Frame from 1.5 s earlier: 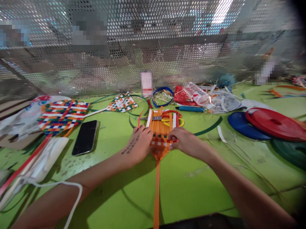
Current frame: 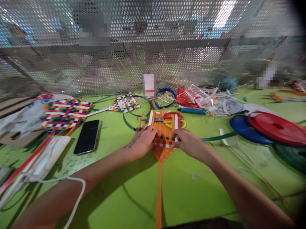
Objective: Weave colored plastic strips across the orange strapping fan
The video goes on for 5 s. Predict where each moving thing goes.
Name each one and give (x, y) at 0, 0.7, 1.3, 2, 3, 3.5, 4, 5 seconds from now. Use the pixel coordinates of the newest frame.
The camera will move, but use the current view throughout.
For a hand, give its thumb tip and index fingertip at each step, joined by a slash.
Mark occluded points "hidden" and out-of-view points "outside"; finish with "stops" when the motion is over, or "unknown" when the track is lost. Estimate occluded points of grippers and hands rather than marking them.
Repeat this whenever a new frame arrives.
orange woven strapping fan: (163, 136) (163, 137) (163, 137) (164, 132) (161, 129) (165, 140) (157, 98) (156, 115)
green plastic strip: (166, 138) (166, 139) (167, 140) (174, 140) (146, 137) (148, 117) (151, 105) (156, 117)
yellow-handled scissors: (166, 120) (166, 120) (166, 120) (166, 120) (166, 120) (166, 120) (164, 133) (188, 121)
left hand: (154, 142)/(156, 137) (155, 142)/(157, 140) (153, 140)/(158, 142) (171, 159)/(172, 140) (163, 145)/(167, 142) (156, 140)/(156, 148) (131, 84)/(133, 84) (147, 116)/(146, 118)
right hand: (175, 143)/(174, 140) (176, 143)/(174, 142) (176, 143)/(175, 142) (180, 127)/(182, 128) (211, 113)/(213, 115) (187, 128)/(185, 122) (177, 129)/(177, 124) (176, 124)/(172, 121)

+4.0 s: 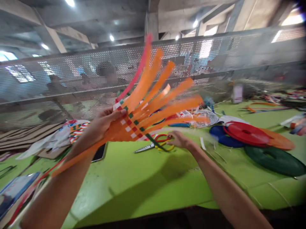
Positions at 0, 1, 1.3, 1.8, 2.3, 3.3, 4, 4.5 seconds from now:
orange woven strapping fan: (136, 118) (145, 128) (146, 129) (146, 132) (147, 135) (146, 136) (147, 137) (146, 139)
green plastic strip: (134, 121) (145, 130) (146, 132) (147, 135) (147, 137) (148, 140) (148, 140) (147, 143)
yellow-handled scissors: (157, 144) (176, 133) stops
left hand: (124, 113)/(126, 113) (140, 130)/(140, 132) (141, 133)/(140, 134) (140, 139)/(138, 137) (141, 142)/(140, 141) (152, 148)/(151, 147) (158, 151)/(160, 147) (158, 149)/(158, 150)
right hand: (166, 140)/(166, 136) (156, 133)/(157, 132) (155, 134)/(158, 136) (154, 137)/(157, 139) (156, 141)/(159, 140) (162, 144)/(165, 148) (168, 134)/(167, 134) (168, 139)/(166, 141)

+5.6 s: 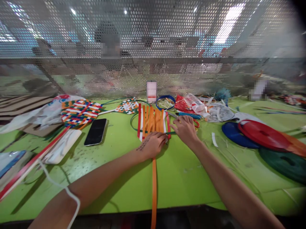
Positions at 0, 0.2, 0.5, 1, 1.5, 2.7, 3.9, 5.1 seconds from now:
right hand: (173, 124)/(173, 124) (171, 125)/(170, 125) (171, 136)/(178, 143) (167, 136)/(173, 141) (169, 137)/(174, 142) (168, 136)/(171, 134) (177, 126)/(176, 128) (170, 138)/(173, 137)

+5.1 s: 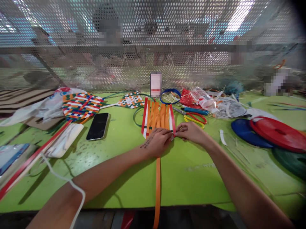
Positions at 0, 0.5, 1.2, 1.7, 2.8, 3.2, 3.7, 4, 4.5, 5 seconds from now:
green plastic strip: (153, 128) (154, 128) (154, 129) (156, 129) (157, 130) (157, 131) stops
left hand: (172, 139)/(175, 135) (173, 138)/(175, 138) (174, 140)/(173, 139) (140, 124)/(140, 121) (138, 126)/(130, 131) (142, 127)/(141, 124) (158, 139)/(147, 130) (158, 139)/(148, 129) (154, 135)/(147, 133) (150, 132)/(150, 128)

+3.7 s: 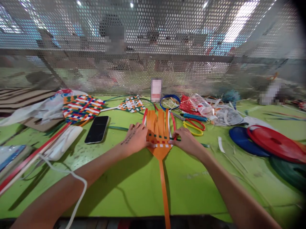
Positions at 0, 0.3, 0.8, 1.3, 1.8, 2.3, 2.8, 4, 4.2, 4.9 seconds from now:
left hand: (157, 144)/(147, 135) (157, 144)/(147, 133) (153, 140)/(146, 138) (150, 137)/(149, 132) (161, 146)/(160, 142) (163, 147)/(158, 142) (162, 147)/(157, 143) (163, 148)/(157, 139) stops
right hand: (169, 140)/(173, 139) (169, 141)/(171, 138) (169, 140)/(170, 139) (168, 141)/(171, 140) (169, 139)/(173, 135) (168, 139)/(176, 138) (178, 139)/(181, 138) (185, 139)/(185, 140) (183, 137)/(183, 136) (167, 143)/(164, 137)

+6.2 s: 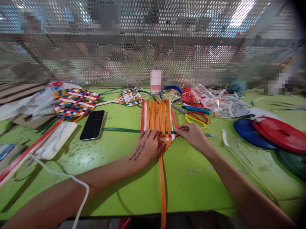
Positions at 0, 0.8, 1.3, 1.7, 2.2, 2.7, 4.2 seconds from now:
right hand: (175, 130)/(176, 131) (174, 136)/(174, 132) (174, 135)/(176, 132) (174, 135)/(176, 131) (177, 136)/(173, 136) (175, 133)/(176, 131) (180, 128)/(174, 128)

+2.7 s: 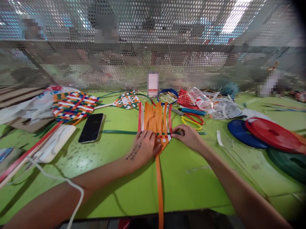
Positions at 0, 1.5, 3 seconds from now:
right hand: (171, 135)/(172, 133) (176, 130)/(171, 129) (175, 130)/(171, 130)

